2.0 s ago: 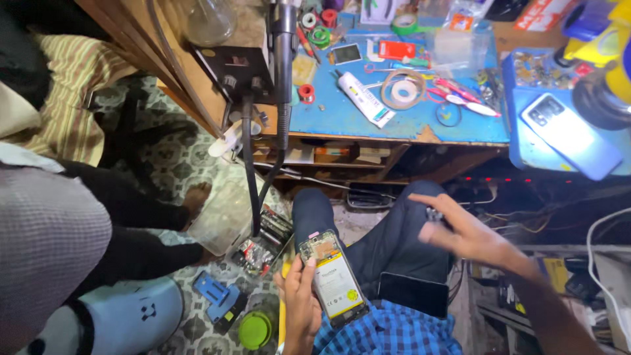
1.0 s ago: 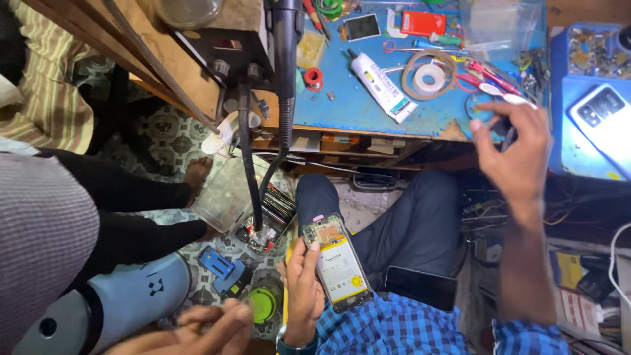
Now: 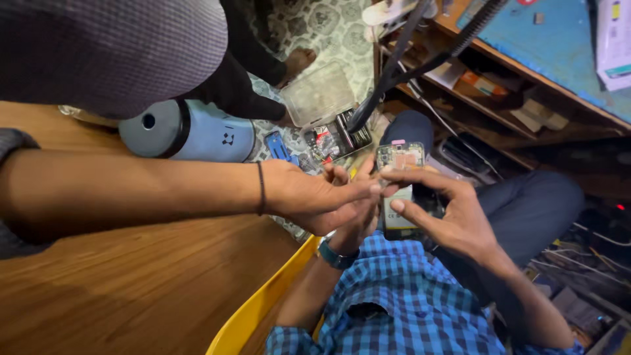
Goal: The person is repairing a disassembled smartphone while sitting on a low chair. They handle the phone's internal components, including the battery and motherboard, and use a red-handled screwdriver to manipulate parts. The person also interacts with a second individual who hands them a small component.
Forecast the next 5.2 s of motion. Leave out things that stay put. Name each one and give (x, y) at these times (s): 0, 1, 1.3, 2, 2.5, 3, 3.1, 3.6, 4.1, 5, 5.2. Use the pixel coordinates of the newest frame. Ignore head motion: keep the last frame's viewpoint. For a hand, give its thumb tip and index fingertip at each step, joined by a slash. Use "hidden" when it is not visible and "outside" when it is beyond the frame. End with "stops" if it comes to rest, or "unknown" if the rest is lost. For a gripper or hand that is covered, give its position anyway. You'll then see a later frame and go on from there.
opened smartphone with exposed battery: (401, 191) (437, 220) (439, 222) (441, 221) (444, 222) (446, 234) (446, 235) (449, 236) (448, 238) (448, 241) (448, 243)
black motherboard cover plate: (434, 202) hidden hidden hidden hidden (528, 230) (521, 229) (514, 226) (508, 227) (497, 218) (497, 217)
tiny phone component: (382, 183) (450, 204) (452, 210) (455, 209) (458, 210) (493, 203) (487, 203) (478, 200) (476, 202) hidden hidden
left hand: (353, 178)/(360, 174) (439, 207)/(445, 207) (444, 211)/(448, 210) (445, 212)/(449, 209) (447, 210)/(452, 210) (447, 213)/(455, 192) (446, 210)/(458, 198) (447, 210)/(461, 201) (446, 212)/(460, 202) (450, 216)/(460, 206) (454, 218)/(461, 208)
right hand: (394, 203)/(388, 173) (463, 212)/(463, 205) (462, 227)/(463, 212) (463, 215)/(471, 210) (464, 218)/(473, 208) (494, 210)/(504, 200) (489, 210)/(499, 199) (481, 209)/(489, 197) (479, 209)/(488, 196) (474, 210)/(477, 202) (474, 212)/(476, 207)

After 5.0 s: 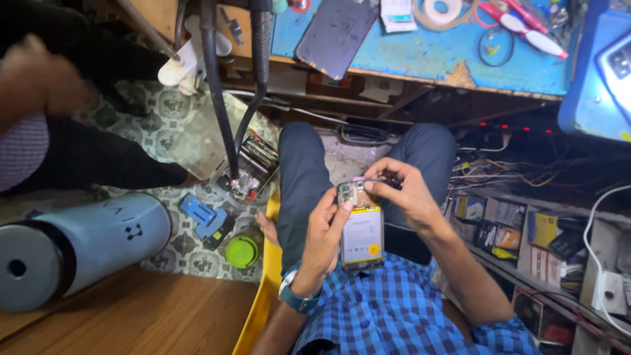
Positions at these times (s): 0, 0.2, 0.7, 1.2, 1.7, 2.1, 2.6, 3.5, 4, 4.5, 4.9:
opened smartphone with exposed battery: (361, 225) (363, 227) (364, 221) (358, 221) (353, 223) (348, 221) (351, 216) (348, 220) (358, 226) stops
black motherboard cover plate: (388, 182) (389, 182) (403, 180) (421, 188) (402, 177) (398, 176) (435, 241) (370, 201) (432, 171) (386, 189) (376, 191)
left hand: (350, 204)/(356, 190) (355, 203)/(358, 190) (353, 201)/(356, 184) (345, 200)/(349, 182) (338, 204)/(344, 188) (332, 202)/(338, 187) (323, 198)/(336, 182) (352, 217)/(352, 207) (331, 205)/(348, 193) (339, 211)/(348, 194) (341, 208)/(351, 197)
right hand: (368, 187)/(368, 177) (370, 187)/(370, 181) (410, 172)/(385, 168) (429, 191)/(420, 171) (406, 186)/(411, 163) (402, 181)/(406, 162) (408, 246)/(423, 229) (386, 210)/(378, 208) (430, 174)/(444, 173) (399, 190)/(402, 190) (388, 194)/(386, 195)

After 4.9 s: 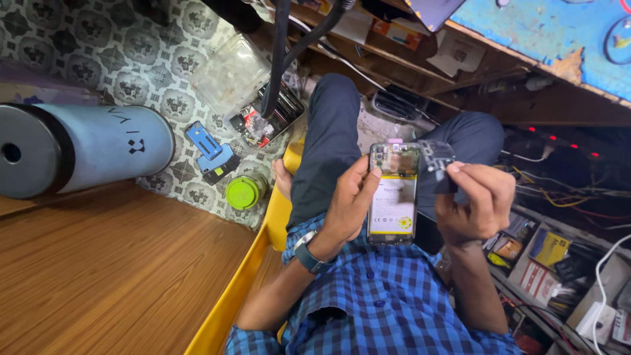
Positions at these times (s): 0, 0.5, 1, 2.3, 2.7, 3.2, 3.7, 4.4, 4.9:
black motherboard cover plate: (435, 161) (416, 160) (400, 156) (397, 156) (397, 163) (399, 163) (396, 163) (399, 171) (401, 187)
left hand: (381, 171)/(394, 162) (375, 162)/(399, 152) (371, 160)/(395, 151) (374, 159)/(394, 160) (378, 162)/(393, 169) (379, 163)/(393, 172) (384, 162)/(396, 162) (377, 162)/(395, 157) (380, 167)/(392, 151)
right hand: (445, 168)/(447, 168) (433, 178)/(426, 170) (413, 181)/(406, 169) (410, 180)/(403, 169) (404, 174)/(406, 150) (410, 162)/(408, 140) (419, 155)/(410, 146) (413, 179)/(428, 159) (424, 193)/(428, 187)

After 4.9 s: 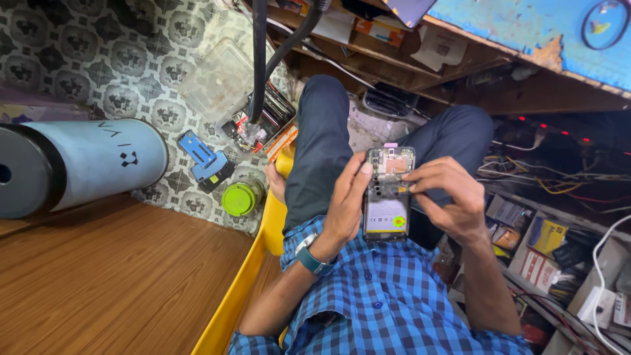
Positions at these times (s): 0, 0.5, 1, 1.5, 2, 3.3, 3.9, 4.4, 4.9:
black motherboard cover plate: (390, 186) (388, 184) (390, 188) (395, 188) (395, 189) (400, 195) (392, 184) (422, 166) (420, 159)
left hand: (369, 168)/(380, 151) (380, 177)/(393, 166) (381, 181)/(391, 179) (384, 183)/(394, 181) (385, 183)/(396, 182) (392, 188)/(387, 150) (381, 178)/(379, 144) (361, 165)/(380, 145) (363, 164)/(377, 150)
right hand: (413, 191)/(417, 185) (405, 190)/(409, 181) (417, 176)/(419, 169) (423, 163)/(423, 143) (426, 163)/(424, 153) (413, 162)/(414, 136) (407, 201)/(406, 176) (448, 159)/(445, 148) (434, 160)/(438, 142)

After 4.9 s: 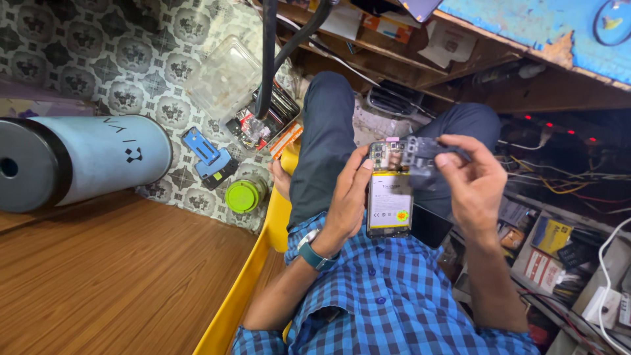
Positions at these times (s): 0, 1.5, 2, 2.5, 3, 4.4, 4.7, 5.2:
opened smartphone with exposed battery: (390, 189) (382, 193) (383, 194) (382, 190) (382, 200) stops
black motherboard cover plate: (427, 157) (387, 167) (387, 169) (387, 172) (383, 174) (384, 166) stops
left hand: (369, 161)/(384, 147) (378, 161)/(385, 157) (385, 162)/(388, 156) (392, 167)/(381, 165) (382, 164)/(385, 161) (386, 171)/(391, 150) (381, 174)/(386, 151) (380, 175)/(386, 154)
right hand: (441, 158)/(445, 140) (407, 163)/(405, 154) (410, 160)/(404, 155) (412, 162)/(405, 159) (405, 165)/(399, 158) (494, 45)/(497, 31) outside outside

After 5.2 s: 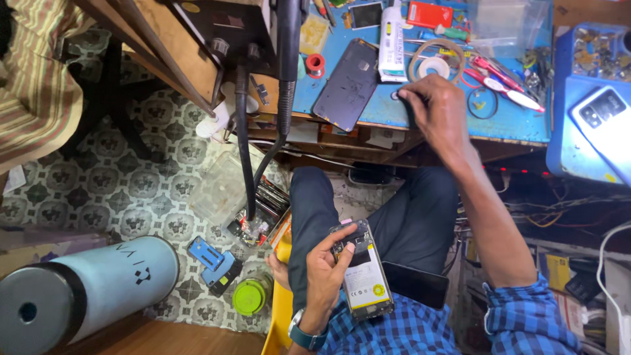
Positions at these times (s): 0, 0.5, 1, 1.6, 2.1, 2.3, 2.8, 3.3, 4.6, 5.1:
opened smartphone with exposed battery: (362, 269) (363, 271) (364, 270) (362, 270) (362, 271) (362, 265) (365, 267) (363, 268) (378, 267) (373, 264)
black motherboard cover plate: (352, 241) (355, 242) (356, 243) (353, 241) (351, 242) (348, 238) (353, 239) (350, 241) (371, 235) (368, 237)
red-handled screwdriver: (501, 76) (501, 76) (501, 76) (501, 76) (501, 76) (494, 67) (445, 114) (452, 103) (367, 260) (380, 254)
left hand: (353, 247)/(354, 228) (355, 249)/(356, 230) (355, 249)/(357, 229) (353, 247)/(356, 229) (354, 251)/(353, 229) (356, 252)/(350, 225) (359, 249)/(353, 225) (357, 249)/(354, 226) (355, 250)/(370, 224) (368, 250)/(368, 222)
right hand: (403, 94)/(404, 91) (400, 101)/(401, 89) (395, 93)/(394, 92) (429, 114)/(426, 103) (516, 76)/(514, 67) (505, 78)/(506, 67) (439, 114)/(433, 105) (446, 106)/(444, 99) (380, 250)/(373, 245) (391, 248)/(382, 241)

